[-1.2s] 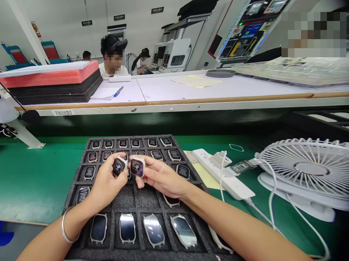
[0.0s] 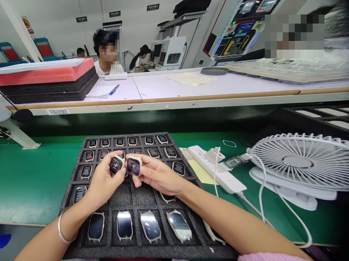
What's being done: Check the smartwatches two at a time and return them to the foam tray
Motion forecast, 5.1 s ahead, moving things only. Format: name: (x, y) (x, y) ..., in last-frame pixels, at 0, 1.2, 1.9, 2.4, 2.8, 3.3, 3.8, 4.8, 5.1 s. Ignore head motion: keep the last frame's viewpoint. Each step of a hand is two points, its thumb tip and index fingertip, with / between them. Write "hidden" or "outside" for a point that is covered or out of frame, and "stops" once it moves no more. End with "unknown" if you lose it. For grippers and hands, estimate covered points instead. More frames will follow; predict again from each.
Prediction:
smartwatch with silver case: (116, 165) (122, 163) (122, 164) (123, 164) (125, 166) (124, 166) (123, 165) stops
smartwatch with silver case: (134, 166) (138, 161) stops
right hand: (140, 168)/(126, 158) (137, 165)/(133, 153) (137, 167)/(132, 154) (136, 168)/(135, 155) stops

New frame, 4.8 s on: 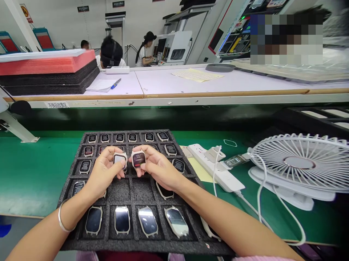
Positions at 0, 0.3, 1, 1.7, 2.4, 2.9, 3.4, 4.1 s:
left hand: (129, 160)/(121, 154) (129, 164)/(122, 150) (125, 157)/(121, 149) (124, 162)/(122, 146) (125, 162)/(122, 145) (123, 161)/(121, 147) (122, 152)/(121, 147) (123, 158)/(121, 145)

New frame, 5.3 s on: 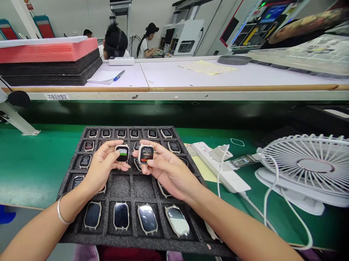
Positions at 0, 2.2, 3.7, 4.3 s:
smartwatch with silver case: (122, 153) (124, 162) (123, 150) (123, 150)
smartwatch with silver case: (146, 154) (168, 201) (144, 149) (143, 150)
left hand: (123, 151)/(122, 142) (134, 174)/(129, 147) (128, 158)/(123, 138) (127, 158)/(123, 140)
right hand: (146, 161)/(141, 142) (164, 206)/(151, 162) (146, 159)/(141, 140) (146, 160)/(141, 141)

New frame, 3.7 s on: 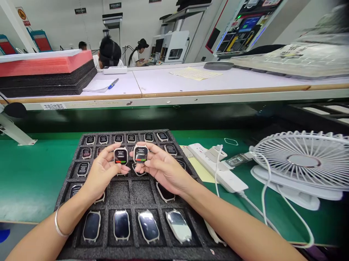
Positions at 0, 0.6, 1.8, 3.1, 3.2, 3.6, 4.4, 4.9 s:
smartwatch with silver case: (121, 156) (120, 156) (120, 158) (124, 160) (124, 159) (122, 145) (112, 46) (115, 60)
smartwatch with silver case: (141, 154) (139, 155) (138, 157) (140, 157) (140, 157) (141, 144) (151, 32) (157, 53)
left hand: (125, 164)/(120, 144) (124, 164)/(119, 146) (128, 165)/(121, 148) (124, 163)/(125, 148) (124, 164)/(125, 148) (121, 147)/(124, 131) (131, 65)/(109, 4) (137, 76)/(113, 22)
right hand: (143, 164)/(137, 145) (142, 165)/(137, 146) (139, 164)/(134, 147) (136, 160)/(135, 148) (136, 160)/(136, 148) (143, 137)/(137, 133) (150, 60)/(142, 7) (154, 72)/(148, 26)

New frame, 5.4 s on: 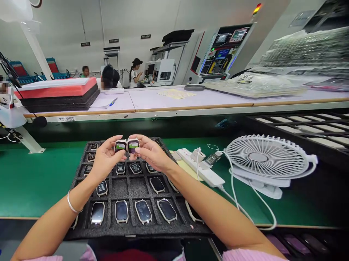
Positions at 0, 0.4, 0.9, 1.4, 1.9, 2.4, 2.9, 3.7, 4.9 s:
smartwatch with silver case: (121, 147) (122, 148) (124, 151) (124, 156) (120, 153) (120, 155) (122, 185) hidden (122, 182)
smartwatch with silver case: (133, 146) (134, 148) (135, 151) (138, 159) (137, 157) (134, 156) (138, 185) hidden (140, 180)
smartwatch with silver case: (157, 184) (157, 184) (157, 184) (157, 184) (157, 184) (157, 184) (159, 183) (163, 181) (116, 161)
smartwatch with silver case: (174, 186) (174, 186) (174, 186) (174, 186) (174, 186) (174, 186) (174, 186) (177, 185) (129, 160)
left hand: (127, 151)/(122, 136) (127, 152)/(123, 141) (127, 156)/(124, 144) (125, 159)/(126, 153) (119, 152)/(120, 149) (128, 163)/(122, 150) (123, 194)/(124, 181) (163, 186)/(159, 178) (122, 164)/(120, 154)
right hand: (133, 149)/(129, 139) (134, 152)/(130, 142) (136, 156)/(132, 146) (139, 149)/(132, 154) (135, 152)/(132, 152) (135, 161)/(130, 149) (139, 194)/(132, 179) (174, 186)/(178, 186) (131, 164)/(125, 158)

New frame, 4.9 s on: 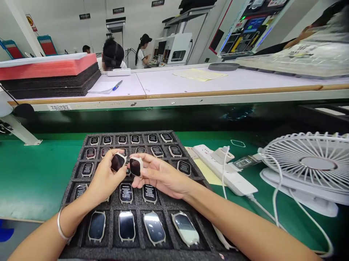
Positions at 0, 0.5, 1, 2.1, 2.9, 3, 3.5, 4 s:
smartwatch with silver case: (136, 166) (135, 169) (137, 170) (138, 171) (140, 172) (140, 172) (140, 171) (143, 163)
right hand: (139, 171)/(130, 159) (140, 174)/(130, 161) (143, 177)/(131, 162) (144, 178)/(132, 163) (146, 177)/(133, 163) (146, 177)/(133, 163) (144, 175)/(132, 161) (141, 164)/(137, 155)

